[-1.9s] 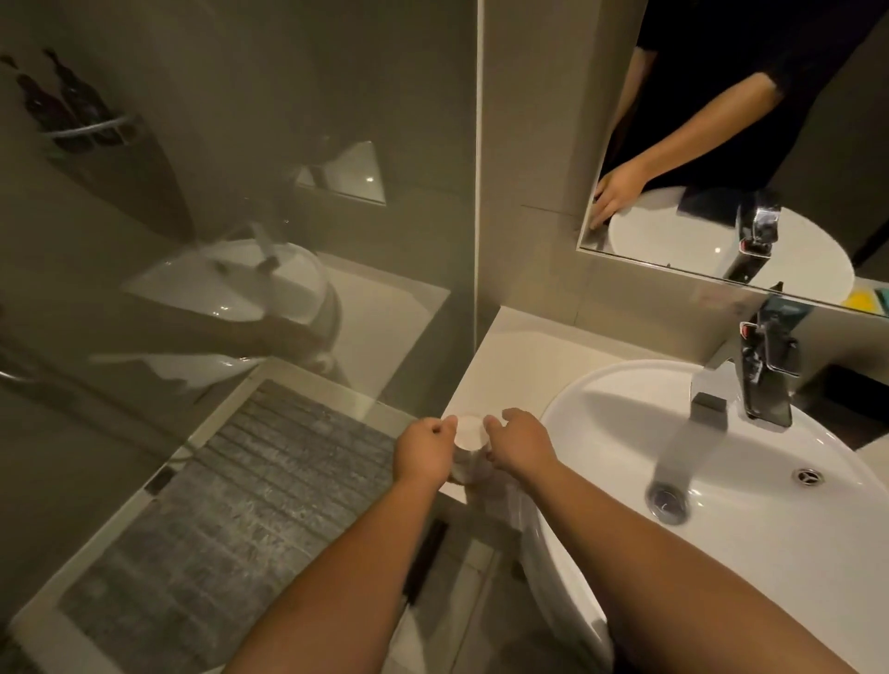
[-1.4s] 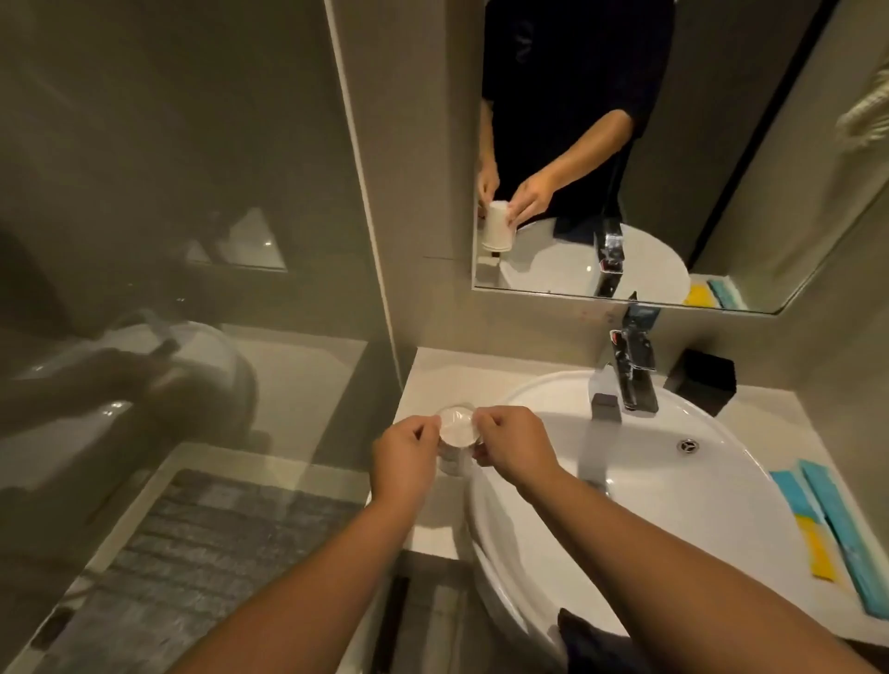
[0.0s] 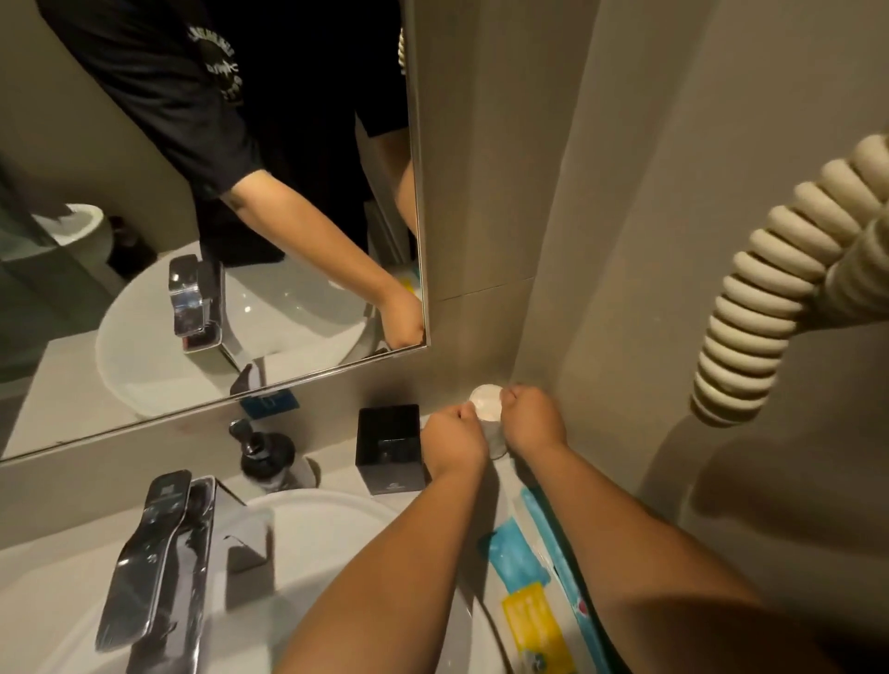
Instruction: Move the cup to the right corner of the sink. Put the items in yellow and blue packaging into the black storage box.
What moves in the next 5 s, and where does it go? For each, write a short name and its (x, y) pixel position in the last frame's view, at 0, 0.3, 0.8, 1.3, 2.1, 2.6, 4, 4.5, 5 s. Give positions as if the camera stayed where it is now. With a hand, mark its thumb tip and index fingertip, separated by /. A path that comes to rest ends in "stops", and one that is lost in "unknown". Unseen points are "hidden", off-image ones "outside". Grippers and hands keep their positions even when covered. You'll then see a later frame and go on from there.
small yellow packet: (536, 628) (536, 628) (532, 627) (543, 630) (540, 577) (430, 502) (393, 445) (391, 445) (386, 442)
small blue packet: (513, 556) (513, 556) (524, 561) (517, 571) (524, 534) (431, 454) hidden (389, 429) (384, 419)
left hand: (462, 405)/(474, 421) (460, 401)/(472, 415) (501, 533)/(488, 521) (504, 536)/(489, 520) (529, 573)/(537, 538) (407, 473)/(414, 485) (370, 429)/(372, 426) (371, 429)/(369, 417) (368, 427)/(351, 410)
right hand: (511, 389)/(507, 403) (505, 385)/(500, 396) outside (543, 649)/(560, 646) (559, 597)/(564, 605) (442, 510)/(436, 474) (407, 418)/(408, 422) (414, 419)/(412, 414) (399, 397)/(409, 399)

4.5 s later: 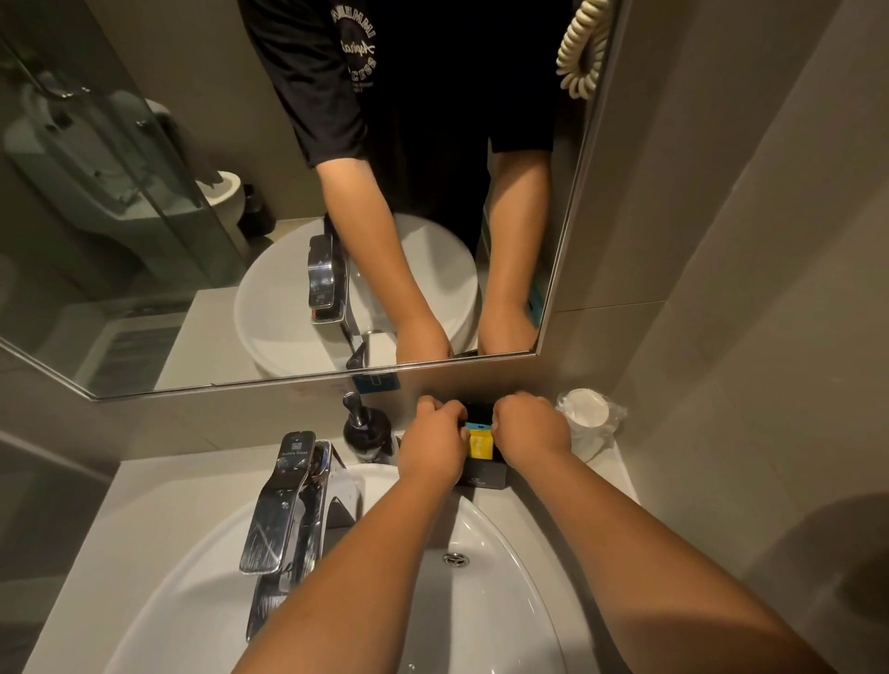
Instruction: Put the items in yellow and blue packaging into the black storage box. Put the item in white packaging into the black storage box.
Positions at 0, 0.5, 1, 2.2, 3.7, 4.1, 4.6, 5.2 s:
long blue packet: hidden hidden (623, 541) (549, 463) (464, 375) stops
long white packet with black label: hidden hidden hidden (648, 643) (648, 643) (648, 643) (641, 647) (493, 391)
left hand: (461, 424)/(460, 411) (459, 421)/(444, 401) (449, 459)/(442, 445) (470, 459)/(484, 460) (436, 491)/(428, 459) (444, 507)/(427, 465) (442, 507)/(426, 464) (478, 410)/(478, 399)
right hand: (504, 423)/(501, 416) (494, 398)/(502, 402) (624, 548)/(618, 570) (550, 462)/(554, 483) (601, 508)/(588, 520) (664, 656)/(654, 631) (662, 659)/(660, 643) (496, 406)/(491, 415)

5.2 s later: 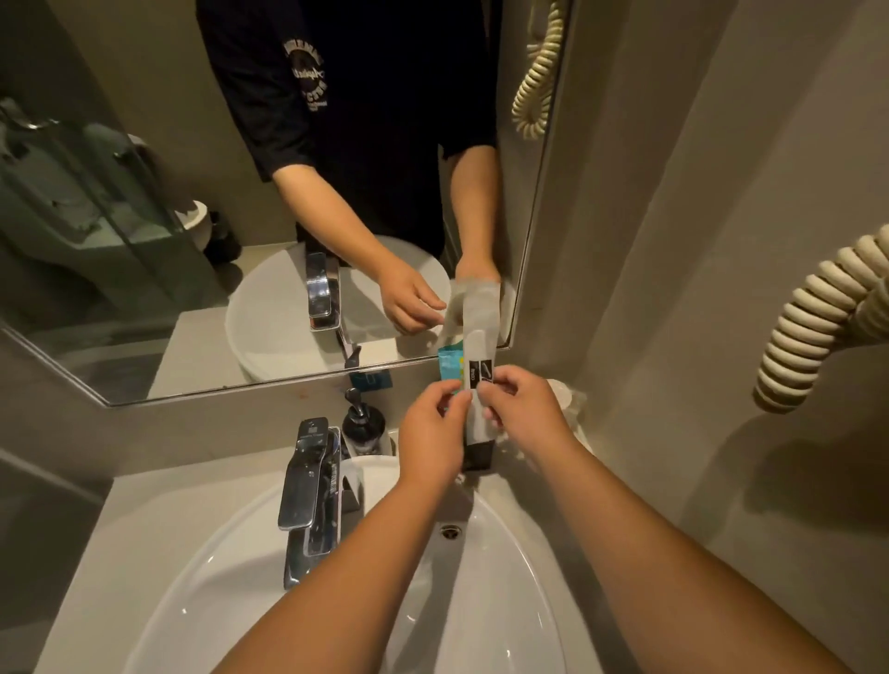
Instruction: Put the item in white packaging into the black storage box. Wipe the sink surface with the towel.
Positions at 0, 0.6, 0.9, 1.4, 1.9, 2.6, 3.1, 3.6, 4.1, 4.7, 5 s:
long white packet with black label: (479, 370) (458, 372) (459, 386) (454, 405) stops
left hand: (466, 391)/(465, 382) (440, 385)/(447, 387) (441, 398)/(449, 402) (439, 419)/(445, 426) (438, 420)/(432, 412) (425, 616)/(412, 564) outside outside outside outside outside
right hand: (481, 387)/(477, 393) (459, 386)/(461, 391) (467, 399)/(467, 400) (472, 416)/(468, 425) (472, 416)/(476, 412) (455, 612)/(456, 546) outside outside outside outside (208, 635)/(201, 667)

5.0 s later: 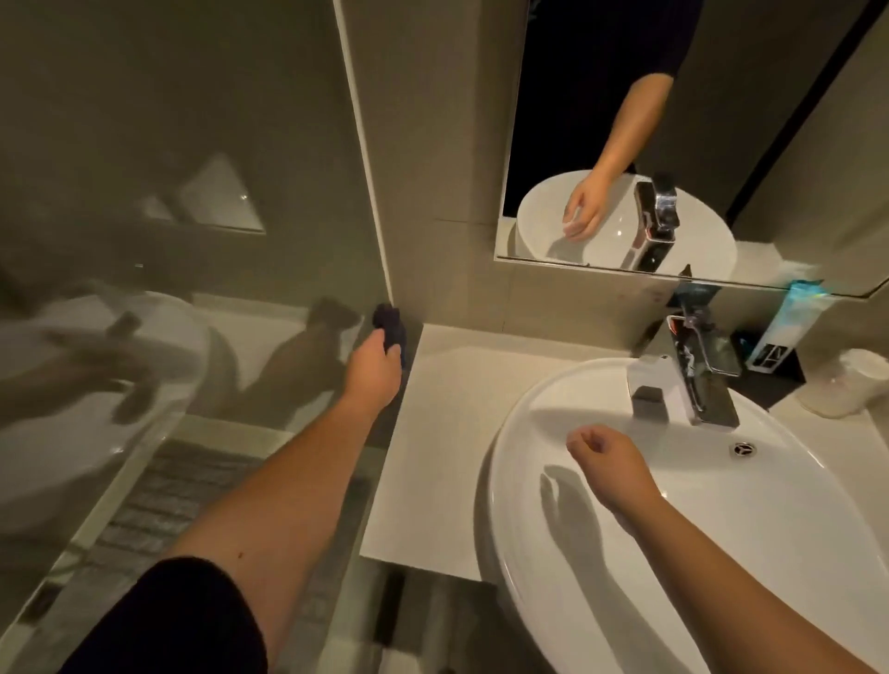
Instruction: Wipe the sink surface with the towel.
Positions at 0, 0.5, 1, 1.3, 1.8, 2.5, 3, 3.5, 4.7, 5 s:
dark navy towel: (389, 333) (446, 355) (427, 538) (467, 639) (440, 320) (478, 399) (445, 573) (433, 497) (444, 476) (441, 561)
left hand: (391, 345)/(391, 345) (434, 371)/(459, 350) (423, 567)/(444, 514) (449, 617)/(469, 584) (434, 355)/(438, 330) (491, 425)/(507, 398) (463, 589)/(473, 541) (423, 477)/(428, 470) (451, 499)/(473, 460) (454, 584)/(471, 537)
right hand: (575, 442)/(582, 459) (559, 405)/(550, 406) (567, 438)/(565, 454) (521, 516)/(518, 514) (521, 533)/(512, 523) (513, 527)/(516, 501) (520, 548)/(518, 518) (522, 546)/(515, 525) (522, 547)/(518, 516) (526, 550)/(520, 524)

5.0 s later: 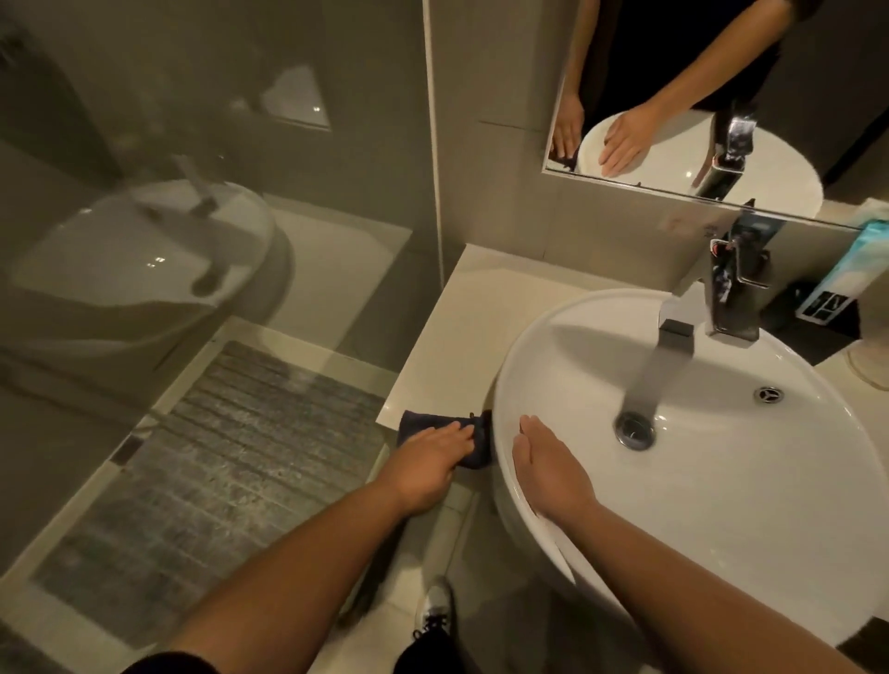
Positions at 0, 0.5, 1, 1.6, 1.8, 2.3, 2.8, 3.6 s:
dark navy towel: (444, 436) (518, 498) (721, 626) outside outside outside (665, 623) (657, 633)
left hand: (453, 456)/(475, 424) (499, 487)/(538, 493) (630, 638)/(710, 600) outside/(624, 573) outside outside (643, 566)/(637, 548) (620, 630)/(626, 591)
right hand: (521, 434)/(522, 420) (607, 463)/(574, 513) (741, 595)/(712, 529) outside outside outside (722, 601)/(714, 579) outside/(692, 607)

